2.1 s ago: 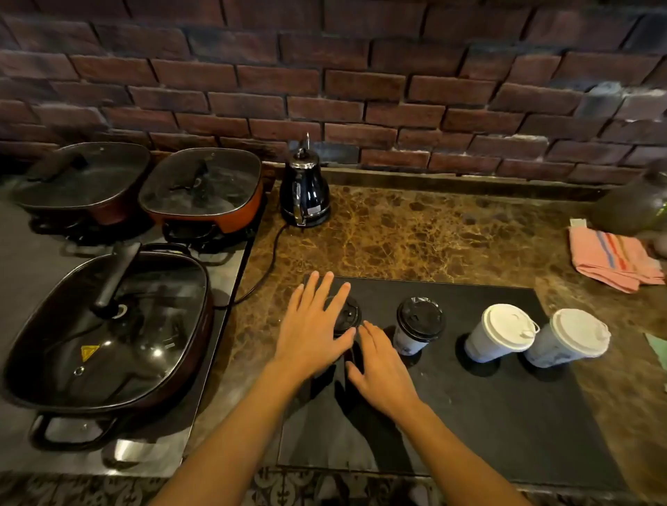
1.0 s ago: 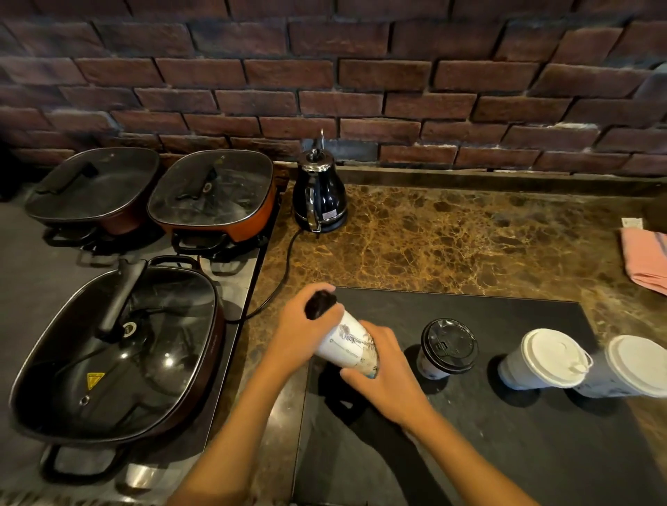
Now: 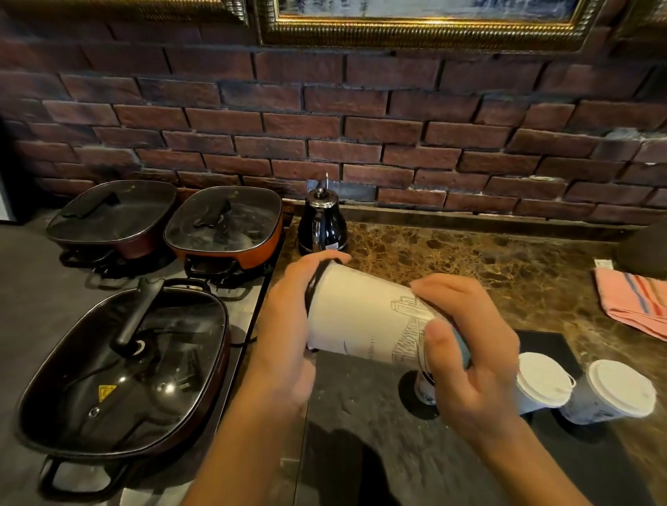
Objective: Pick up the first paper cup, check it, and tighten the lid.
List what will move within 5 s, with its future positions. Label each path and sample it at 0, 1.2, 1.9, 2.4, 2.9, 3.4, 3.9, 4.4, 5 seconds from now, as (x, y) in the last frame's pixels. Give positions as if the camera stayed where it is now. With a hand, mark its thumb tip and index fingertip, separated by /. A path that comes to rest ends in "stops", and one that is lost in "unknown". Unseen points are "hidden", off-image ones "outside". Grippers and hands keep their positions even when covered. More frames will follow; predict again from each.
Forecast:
printed paper cup with black lid: (377, 318) (400, 350) (412, 358) (422, 378) (447, 371) (408, 364) (385, 345) (387, 338) (361, 317)
left hand: (327, 258)/(353, 258) (327, 288)/(360, 283) (354, 304)/(383, 282) (356, 299)/(388, 279) (381, 296)/(388, 249) (406, 337)/(364, 259) (392, 320)/(347, 255) (370, 343)/(338, 247) (377, 323)/(325, 237)
right hand: (428, 313)/(406, 294) (463, 322)/(432, 320) (455, 329)/(434, 334) (498, 358)/(444, 335) (457, 443)/(478, 317) (380, 435)/(440, 316) (394, 401)/(419, 312) (457, 350)/(394, 324) (407, 356)/(387, 307)

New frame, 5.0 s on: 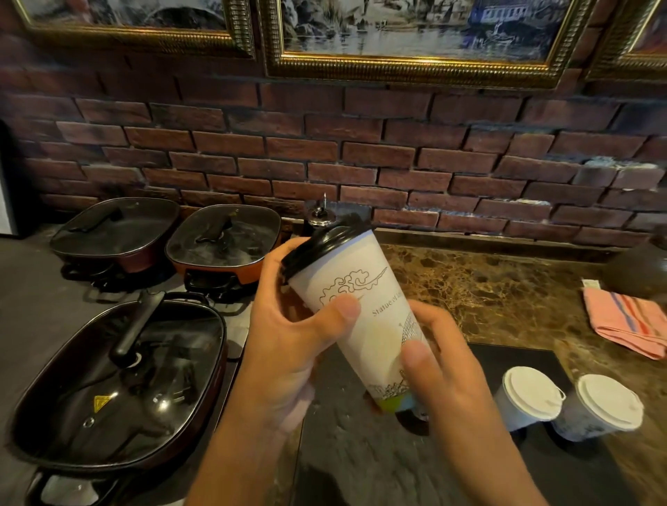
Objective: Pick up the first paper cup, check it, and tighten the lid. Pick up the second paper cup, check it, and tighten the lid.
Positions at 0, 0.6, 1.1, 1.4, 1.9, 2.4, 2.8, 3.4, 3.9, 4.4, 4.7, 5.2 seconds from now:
printed paper cup with black lid: (356, 311) (361, 308) (368, 309) (371, 310) (360, 333) (351, 371) (350, 372) (357, 368) (364, 364) stops
printed paper cup with black flip-tab lid: (439, 387) (439, 387) (439, 387) (439, 387) (439, 387) (439, 387) (439, 387) (439, 387) (439, 387) (439, 383) (440, 351) (448, 309)
left hand: (371, 315)/(325, 244) (374, 321)/(324, 244) (378, 325)/(325, 240) (388, 337)/(352, 251) (375, 362)/(340, 296) (346, 384)/(335, 354) (348, 387)/(335, 354) (410, 347)/(395, 298) (474, 395)/(469, 345) (453, 394)/(456, 362) (455, 343)/(452, 310) (419, 259)/(436, 253)
right hand: (397, 344)/(380, 306) (395, 347)/(389, 305) (420, 308)/(360, 322) (407, 276)/(384, 259) (376, 323)/(370, 306) (362, 369)/(358, 356) (361, 372)/(361, 361) (445, 348)/(457, 325) (446, 417)/(467, 387) (421, 384)/(430, 365) (424, 375)/(445, 334) (453, 337)/(458, 282)

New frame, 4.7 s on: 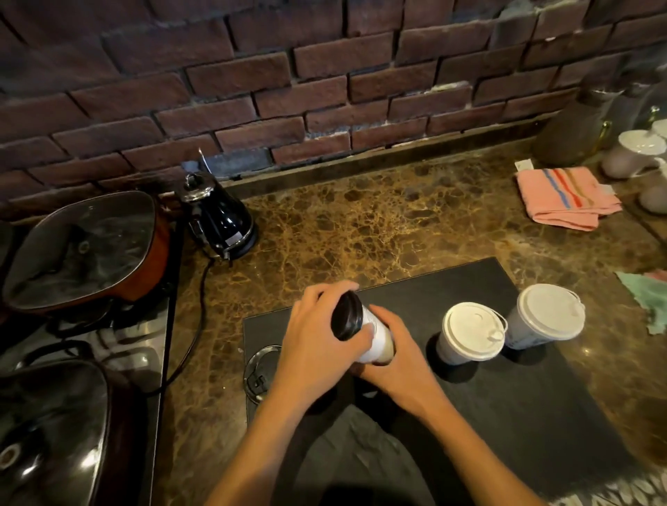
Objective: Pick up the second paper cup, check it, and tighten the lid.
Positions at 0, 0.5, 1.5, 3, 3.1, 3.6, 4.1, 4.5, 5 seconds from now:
printed paper cup with black flip-tab lid: (364, 331) (322, 332) (282, 309) (267, 306) (278, 303) (267, 304) (251, 314) (234, 324) (229, 320)
left hand: (371, 328)/(362, 284) (234, 295)/(276, 259) (191, 254)/(237, 246) (166, 256)/(226, 233) (165, 257)/(224, 231) (168, 242)/(200, 229) (184, 301)/(205, 231) (144, 331)/(193, 247) (168, 317)/(189, 240)
right hand: (349, 367)/(366, 307) (330, 384)/(330, 285) (350, 297)/(317, 272) (321, 301)/(295, 275) (345, 287)/(316, 264) (266, 370)/(268, 265) (250, 341)/(265, 301) (243, 359)/(229, 325) (234, 350)/(248, 323)

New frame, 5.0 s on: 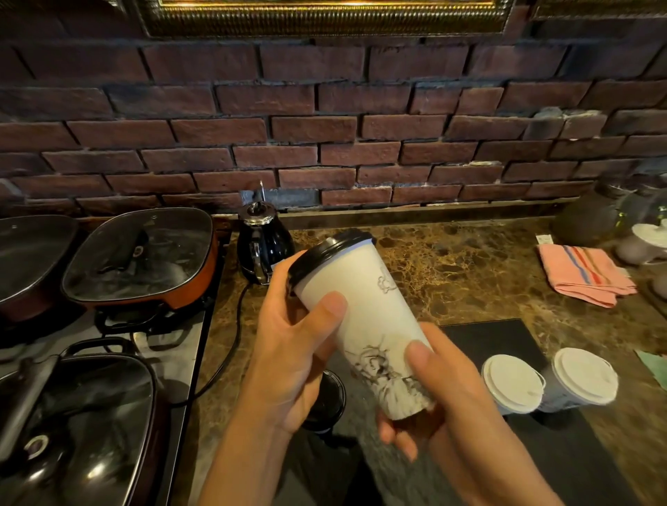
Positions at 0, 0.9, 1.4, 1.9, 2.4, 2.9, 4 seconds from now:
printed paper cup with black flip-tab lid: (363, 324) (389, 323) (393, 329) (397, 333) (440, 352) (435, 381) (406, 396)
left hand: (358, 309)/(335, 255) (383, 317)/(352, 260) (395, 330)/(358, 262) (398, 334)/(355, 265) (458, 378)/(380, 283) (430, 395)/(406, 359) (407, 415)/(387, 388)
right hand: (403, 342)/(373, 330) (400, 364)/(415, 303) (428, 325)/(406, 317) (436, 336)/(395, 349) (460, 334)/(431, 305) (447, 370)/(429, 352) (416, 394)/(404, 380)

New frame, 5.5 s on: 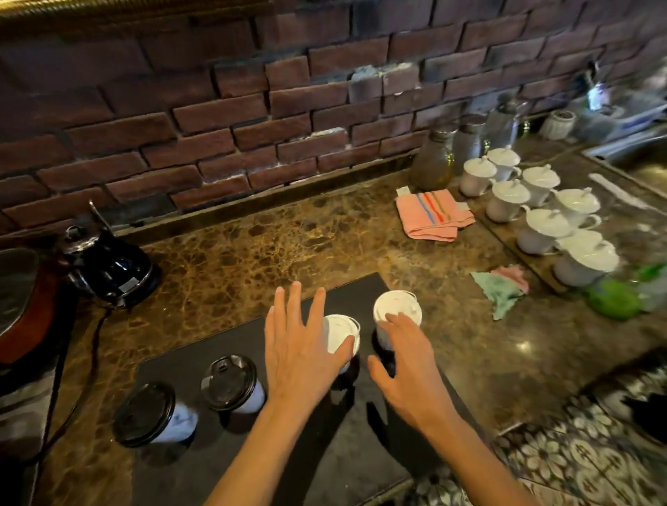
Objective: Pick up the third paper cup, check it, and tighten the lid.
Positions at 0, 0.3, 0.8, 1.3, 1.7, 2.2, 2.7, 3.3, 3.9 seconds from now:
printed paper cup with white lid: (341, 340) (341, 340) (333, 334) (346, 339) (384, 328) (379, 317) (389, 303) (392, 290) (397, 276)
left hand: (348, 337)/(316, 290) (364, 348)/(341, 305) (350, 341)/(334, 310) (296, 309)/(306, 303) (311, 291)/(334, 272) (309, 269)/(334, 256) (331, 272)/(346, 243) (327, 260)/(342, 232) (317, 238)/(343, 216)
right hand: (368, 357)/(378, 321) (359, 381)/(362, 349) (323, 364)/(327, 333) (356, 367)/(347, 314) (433, 308)/(397, 298) (442, 303)/(407, 285) (424, 275)/(404, 273) (433, 253)/(406, 257) (444, 253)/(408, 251)

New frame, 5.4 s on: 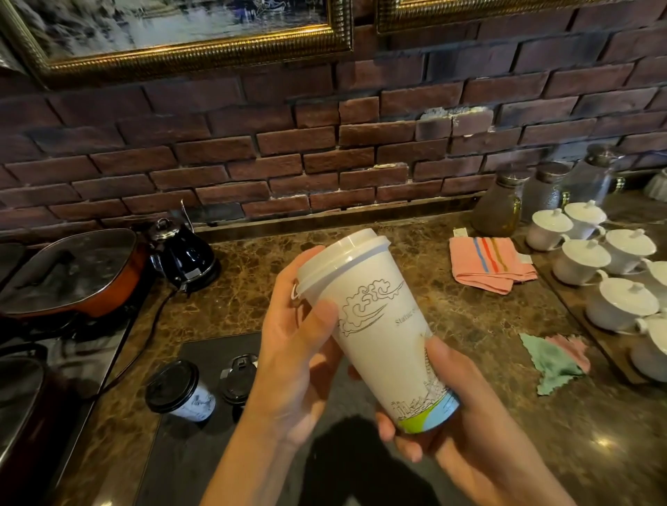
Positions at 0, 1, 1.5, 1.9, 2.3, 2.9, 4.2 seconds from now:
printed paper cup with white lid: (377, 332) (348, 335) (352, 335) (364, 335) (372, 339) (356, 333) (336, 336)
left hand: (350, 307)/(334, 255) (344, 328)/(325, 261) (344, 330)/(327, 265) (357, 322)/(335, 268) (360, 327)/(338, 274) (354, 327)/(333, 269) (353, 362)/(319, 309)
right hand: (415, 353)/(360, 342) (371, 372)/(354, 332) (380, 357)/(356, 339) (385, 383)/(380, 321) (484, 356)/(364, 373) (393, 345)/(365, 333) (361, 316)/(345, 301)

